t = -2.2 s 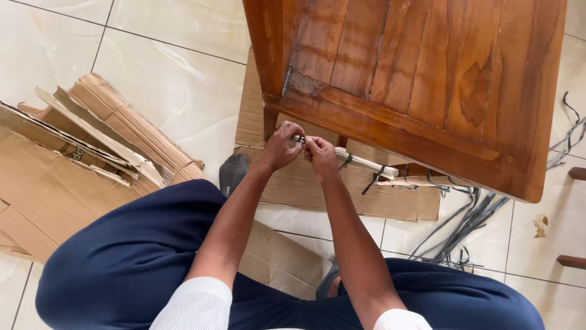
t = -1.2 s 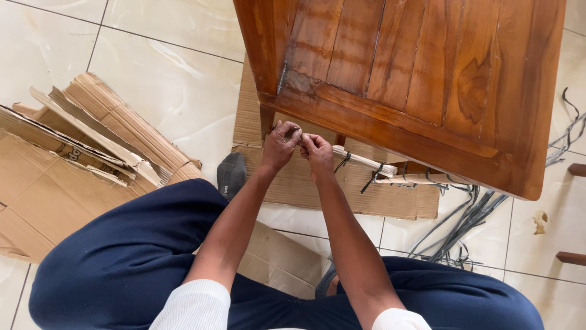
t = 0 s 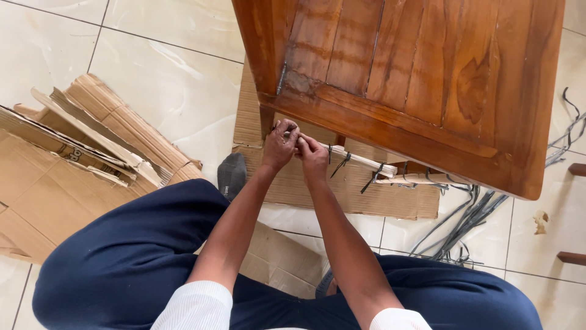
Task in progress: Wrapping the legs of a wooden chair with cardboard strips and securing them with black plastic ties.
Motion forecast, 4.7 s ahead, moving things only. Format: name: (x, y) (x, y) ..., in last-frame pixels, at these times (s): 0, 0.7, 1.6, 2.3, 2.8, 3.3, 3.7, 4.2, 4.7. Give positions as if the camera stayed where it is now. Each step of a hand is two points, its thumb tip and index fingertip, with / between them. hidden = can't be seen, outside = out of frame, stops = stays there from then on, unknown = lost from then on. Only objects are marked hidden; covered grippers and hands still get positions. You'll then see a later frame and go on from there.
black plastic tie: (297, 139) (298, 139) (297, 138) (298, 139) (297, 138) (295, 145) (295, 148) (299, 151) (303, 155)
left hand: (297, 129)/(293, 127) (296, 137)/(296, 134) (295, 136)/(295, 134) (294, 136)/(294, 134) (295, 137)/(294, 135) (293, 136)/(293, 132) (293, 136)/(292, 133) (294, 132)/(294, 126) (362, 184)/(368, 179)
right hand: (301, 139)/(298, 133) (302, 137)/(302, 137) (299, 138)/(301, 138) (300, 140)/(298, 137) (299, 139)/(298, 138) (298, 151)/(299, 153) (296, 161)/(299, 163) (314, 170)/(315, 171) (363, 186)/(361, 188)

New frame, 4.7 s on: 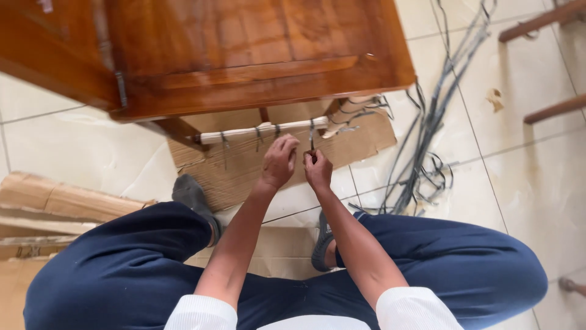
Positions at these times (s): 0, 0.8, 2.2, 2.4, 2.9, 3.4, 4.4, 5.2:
glossy wooden chair: (238, 46) (238, 46) (238, 46) (238, 46) (258, 53) (245, 17) (258, 24) (292, 36)
flat cardboard sheet: (256, 156) (256, 156) (256, 156) (256, 156) (256, 156) (258, 144) (261, 146) (268, 130)
left hand: (294, 150)/(297, 143) (320, 196)/(320, 194) (225, 190)/(224, 189) (165, 162)/(168, 158) (90, 122)/(100, 88) (68, 63)/(94, 46) (116, 93)/(150, 75) (232, 137)/(216, 110)
right hand: (305, 152)/(305, 155) (390, 192)/(400, 194) (239, 186)/(242, 187) (215, 169)/(217, 167) (314, 80)/(320, 93) (263, 13)/(278, 36) (303, 3)/(312, 16) (377, 39)/(380, 10)

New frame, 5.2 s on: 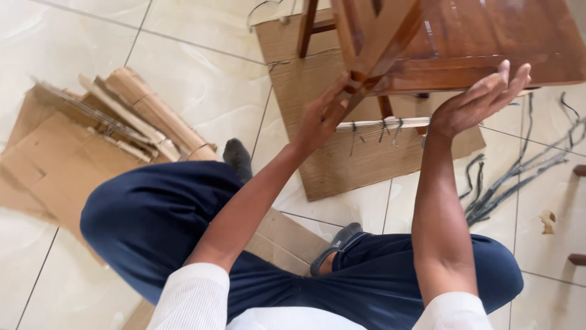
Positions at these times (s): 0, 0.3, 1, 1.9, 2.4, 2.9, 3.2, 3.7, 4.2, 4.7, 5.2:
folded cardboard strip: (130, 117) (130, 117) (130, 117) (228, 106) (273, 139) (281, 145) (314, 143) (333, 134) (339, 121) stops
left hand: (343, 102)/(346, 75) (304, 117)/(303, 106) (203, 160)/(187, 154) (278, 142)/(277, 134) (316, 194)/(317, 191) (272, 147)/(277, 154) (302, 128)/(308, 139) (328, 126)/(328, 116) (325, 107)/(326, 102) (334, 121)/(340, 100) (348, 129)/(347, 103)
right hand: (491, 82)/(503, 63) (408, 118)/(424, 111) (298, 173)/(299, 169) (304, 146)/(300, 148) (295, 152)/(305, 143) (310, 165)/(308, 162) (319, 168)/(316, 165) (334, 150)/(338, 138) (348, 127)/(353, 128) (350, 125)/(356, 115) (354, 129)/(350, 118)

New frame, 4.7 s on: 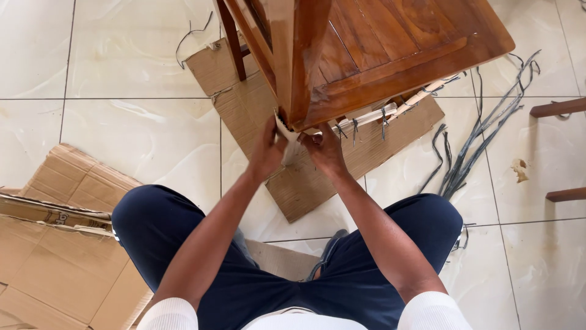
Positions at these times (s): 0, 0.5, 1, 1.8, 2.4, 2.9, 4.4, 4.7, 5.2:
bundle of long black ties: (476, 139) (476, 139) (476, 139) (476, 139) (476, 139) (476, 139) (442, 163) stops
tangle of short black ties: (462, 237) (462, 237) (462, 237) (462, 237) (462, 237) (462, 237) (462, 237) (462, 237) (464, 220)
left hand: (285, 137)/(284, 114) (298, 145)/(288, 119) (295, 145)/(292, 116) (307, 142)/(296, 116) (314, 139)/(283, 106) (300, 164)/(259, 146) (312, 231)/(309, 212) (314, 232)/(311, 214) (317, 233)/(315, 213)
right hand: (303, 136)/(305, 123) (307, 139)/(301, 128) (303, 146)/(302, 136) (306, 139)/(305, 137) (318, 152)/(317, 145) (325, 157)/(325, 152) (357, 213)/(367, 207) (394, 223)/(404, 224) (415, 222)/(442, 221)

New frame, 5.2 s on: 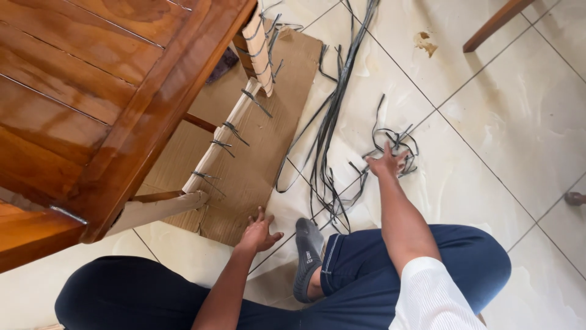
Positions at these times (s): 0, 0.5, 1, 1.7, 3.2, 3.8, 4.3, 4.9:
folded cardboard strip: (157, 211) (157, 211) (157, 211) (157, 211) (157, 211) (157, 211) (168, 226) (156, 250)
tangle of short black ties: (394, 148) (361, 141) (301, 177) (277, 219) (253, 250) outside stops
black plastic tie: hidden hidden hidden (271, 199) (258, 200) (200, 202) (195, 189) (203, 189)
left hand: (283, 235)/(272, 214) (286, 235)/(274, 216) (288, 233)/(277, 214) (271, 204)/(269, 200) (246, 191)/(249, 189) (171, 235)/(161, 231) (126, 194)/(148, 176) (144, 194)/(160, 187)
right hand: (366, 157)/(389, 139) (359, 157)/(359, 156) (310, 193)/(312, 190) (274, 216)/(276, 211) (263, 208)/(263, 208) (221, 172)/(228, 170) (199, 164)/(198, 160) (203, 162)/(199, 150)

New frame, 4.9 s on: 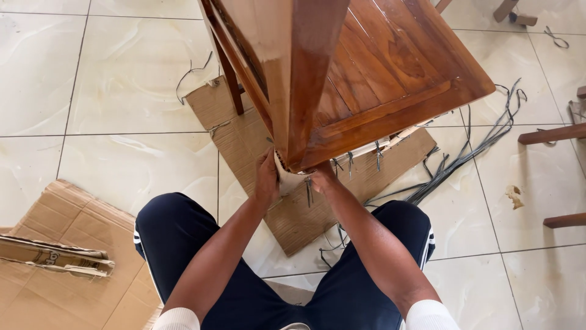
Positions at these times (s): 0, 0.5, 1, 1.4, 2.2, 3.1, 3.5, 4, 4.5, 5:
black plastic tie: (298, 171) (279, 154) (274, 147) (289, 165) (295, 176) (292, 180) (291, 183) (291, 181) stops
left hand: (274, 146)/(286, 148) (268, 144)/(276, 150) (240, 136)/(248, 136) (261, 155)/(269, 156) (280, 171)/(286, 174) (302, 203)/(300, 198) (282, 193)/(279, 182) (286, 186)/(288, 182) stops
right hand: (303, 155)/(303, 147) (306, 158)/(306, 150) (320, 161)/(319, 166) (317, 163)/(315, 169) (312, 163)/(310, 165) (297, 175)/(296, 176) (293, 178)/(295, 181) (295, 176)/(295, 178) (295, 182)/(292, 178) (297, 185)/(294, 178)

